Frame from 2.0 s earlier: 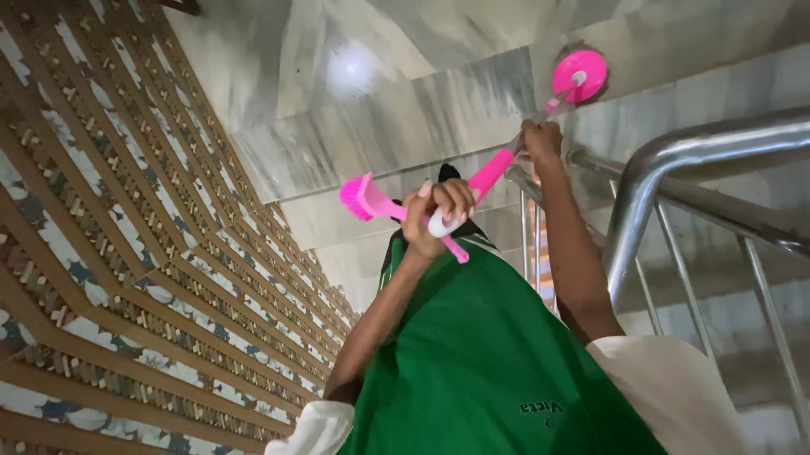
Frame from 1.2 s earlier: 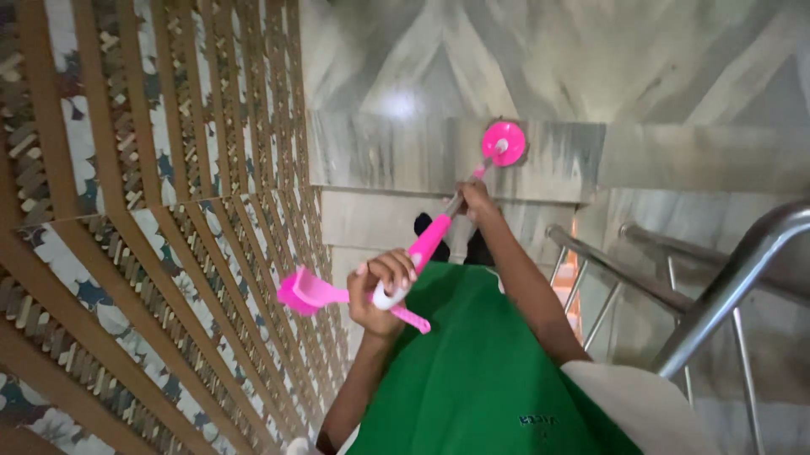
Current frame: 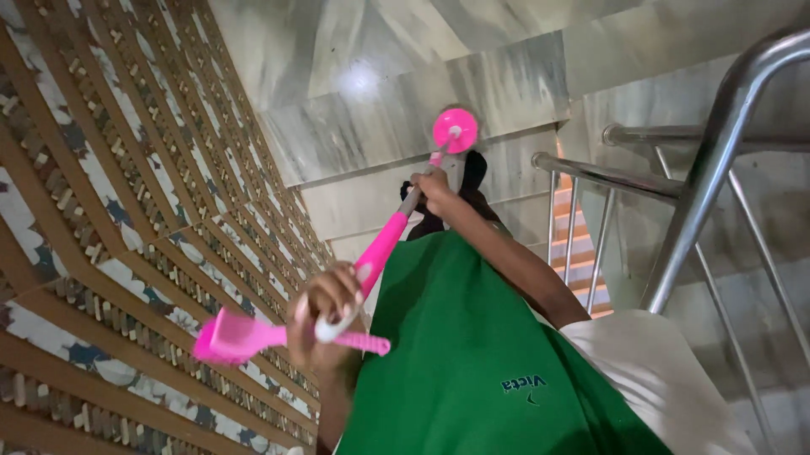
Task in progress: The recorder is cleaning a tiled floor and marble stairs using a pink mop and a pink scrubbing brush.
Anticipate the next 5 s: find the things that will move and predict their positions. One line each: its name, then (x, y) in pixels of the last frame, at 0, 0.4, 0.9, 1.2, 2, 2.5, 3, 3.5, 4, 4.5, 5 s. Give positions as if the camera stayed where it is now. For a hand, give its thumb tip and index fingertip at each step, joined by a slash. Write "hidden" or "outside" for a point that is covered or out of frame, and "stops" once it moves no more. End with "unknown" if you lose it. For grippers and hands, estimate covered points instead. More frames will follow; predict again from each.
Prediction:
pink spin mop: (411, 200) (462, 127) (545, 117) (527, 145) (403, 228) (399, 233) (376, 271) (363, 268) (379, 257) (391, 253) (400, 270)
pink scrubbing brush: (278, 336) (367, 280) (472, 190) (448, 209) (94, 361) (129, 401) (110, 452) (98, 423) (118, 428) (126, 384) (155, 409)
left hand: (302, 306)/(335, 321) (393, 249)/(419, 256) (507, 155)/(513, 187) (485, 175)/(491, 210) (94, 347)/(145, 369) (105, 377)/(155, 386) outside (76, 417)/(112, 417) (110, 429)/(144, 426) (131, 365)/(157, 371) (148, 385)/(173, 388)
right hand: (414, 179)/(419, 175) (462, 103)/(468, 97) (537, 103)/(539, 102) (520, 128)/(521, 128) (494, 169)/(501, 172) (493, 153)/(501, 157) (480, 177)/(486, 188) (481, 188)/(488, 196) (471, 178)/(478, 184) (487, 193)/(495, 197) (496, 194)/(501, 200)

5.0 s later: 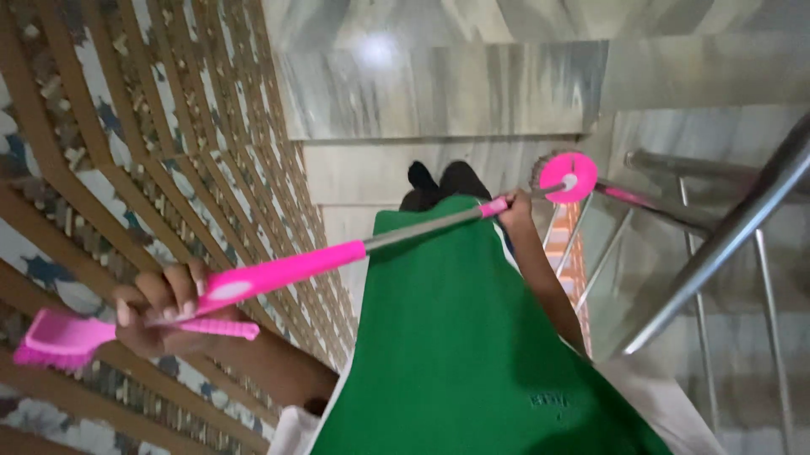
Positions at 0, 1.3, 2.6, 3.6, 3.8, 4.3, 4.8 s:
pink spin mop: (408, 233) (428, 193) outside hidden hidden hidden hidden
pink scrubbing brush: (120, 331) (131, 275) hidden hidden hidden hidden hidden
left hand: (114, 303)/(144, 311) (133, 247)/(175, 259) unknown
right hand: (511, 176)/(514, 184) (526, 158)/(533, 160) outside unknown

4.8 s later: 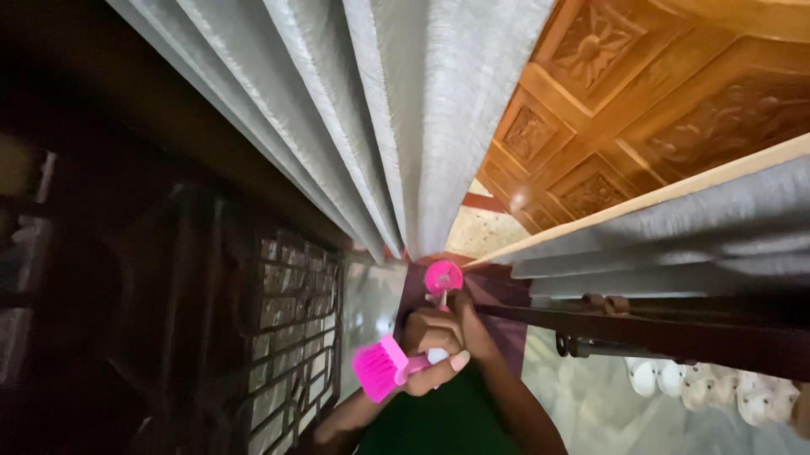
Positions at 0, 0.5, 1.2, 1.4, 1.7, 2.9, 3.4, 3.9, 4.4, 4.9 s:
pink spin mop: (443, 306) (492, 285) (476, 275) (471, 272) (460, 233) (447, 79) (456, 58) outside outside outside
pink scrubbing brush: (402, 367) (485, 341) (498, 303) (485, 291) (461, 244) (412, 18) outside outside outside outside
grey pleated curtain: (367, 107) (367, 107) (367, 107) (367, 107) (367, 107) (272, 2) (235, 68) (267, 74) hidden hidden
left hand: (467, 359)/(450, 363) (544, 334)/(528, 335) (555, 309)/(532, 314) (538, 300)/(514, 304) (499, 244)/(480, 249) outside/(442, 3) outside outside outside outside
right hand: (457, 295)/(436, 298) (482, 282)/(471, 273) (484, 277)/(479, 270) (479, 271)/(475, 264) (472, 253)/(470, 248) (431, 119)/(433, 118) (438, 58)/(443, 62) outside outside outside

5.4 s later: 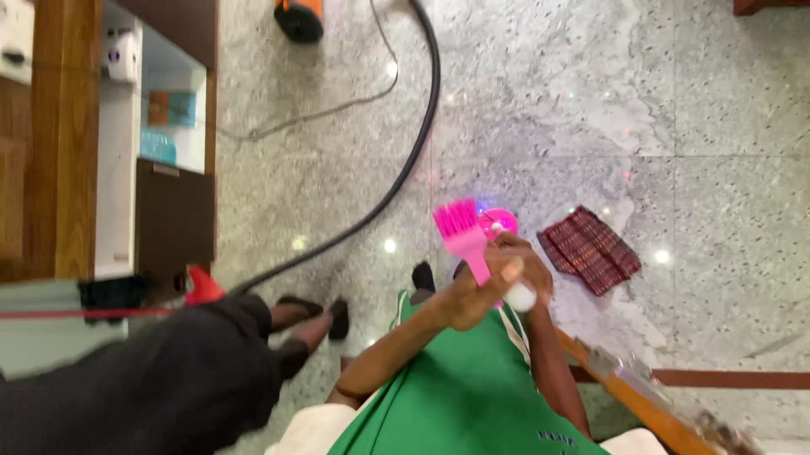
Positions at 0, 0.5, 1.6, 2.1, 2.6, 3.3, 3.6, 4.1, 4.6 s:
pink spin mop: (509, 259) outside outside outside outside outside outside outside outside
pink scrubbing brush: (472, 255) outside outside outside outside outside outside outside outside
left hand: (514, 266)/(536, 298) outside outside outside outside outside outside outside outside
right hand: (496, 257)/(497, 249) (554, 50)/(553, 45) outside outside outside outside outside outside outside

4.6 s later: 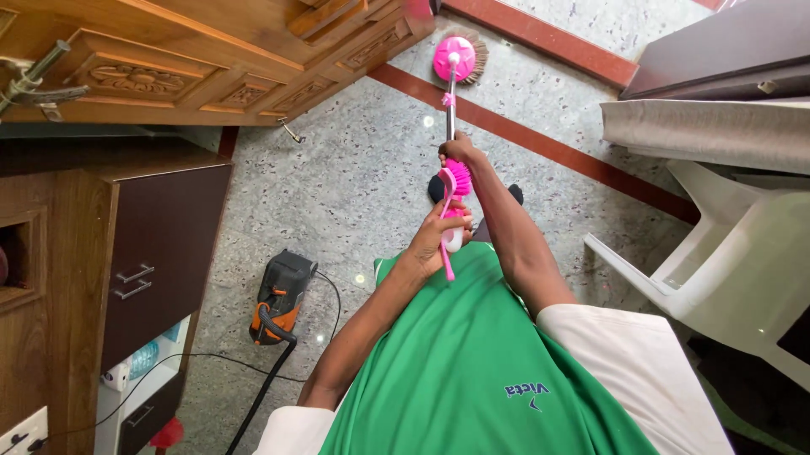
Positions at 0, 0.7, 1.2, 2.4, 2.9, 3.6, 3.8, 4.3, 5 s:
pink spin mop: (451, 134) (588, 218) (581, 268) (419, 282) (488, 350) (330, 322) (280, 319) (323, 354) (372, 356)
pink scrubbing brush: (447, 209) (572, 293) (555, 314) (429, 358) (462, 404) (288, 388) (254, 391) (325, 421) (358, 398)
left hand: (467, 218)/(464, 206) (577, 316)/(580, 301) (551, 338)/(555, 327) (436, 378)/(436, 366) (463, 428)/(476, 413) (299, 403)/(299, 393) (267, 403)/(264, 394) (334, 441)/(332, 430) (363, 412)/(363, 407)
right hand: (442, 148)/(446, 139) (561, 217)/(565, 211) (560, 251)/(560, 253) (419, 272)/(421, 269) (484, 331)/(485, 332) (338, 308)/(340, 304) (295, 308)/(301, 299) (336, 339)/(338, 336) (369, 347)/(367, 349)

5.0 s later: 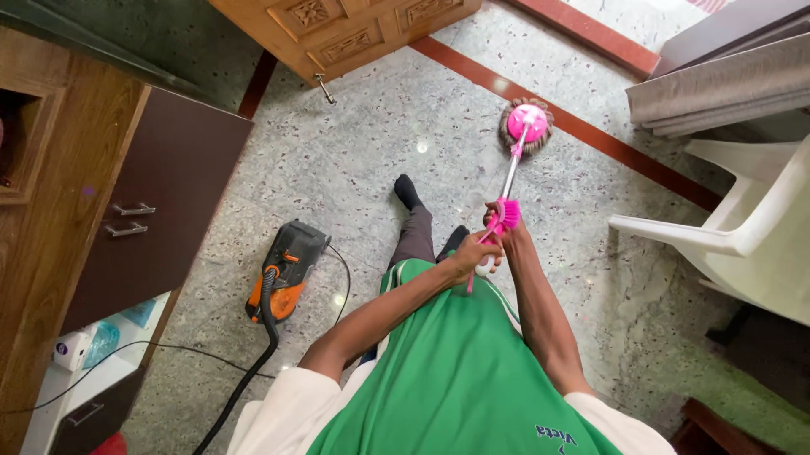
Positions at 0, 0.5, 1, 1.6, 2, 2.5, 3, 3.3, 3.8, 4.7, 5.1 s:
pink spin mop: (508, 186) (391, 53) (359, 83) (432, 113) (420, 129) (262, 168) (168, 224) (137, 244) (180, 213) (100, 129) outside
pink scrubbing brush: (494, 231) (381, 103) (374, 131) (467, 151) (419, 170) (258, 211) (178, 269) (162, 270) (203, 244) (120, 160) (2, 92)
left hand: (500, 248)/(499, 244) (395, 119)/(392, 114) (394, 136)/(387, 135) (481, 167)/(477, 163) (428, 190)/(429, 184) (274, 222)/(271, 217) (193, 265)/(189, 265) (178, 263)/(173, 265) (218, 246)/(212, 244) (140, 171)/(135, 167) (15, 84)/(17, 82)
right hand: (492, 191)/(486, 197) (383, 76)/(383, 84) (367, 112)/(367, 120) (436, 143)/(439, 137) (409, 149)/(410, 153) (283, 179)/(280, 191) (198, 233)/(200, 238) (166, 245)/(172, 253) (200, 230)/(208, 233) (123, 153)/(136, 151) outside

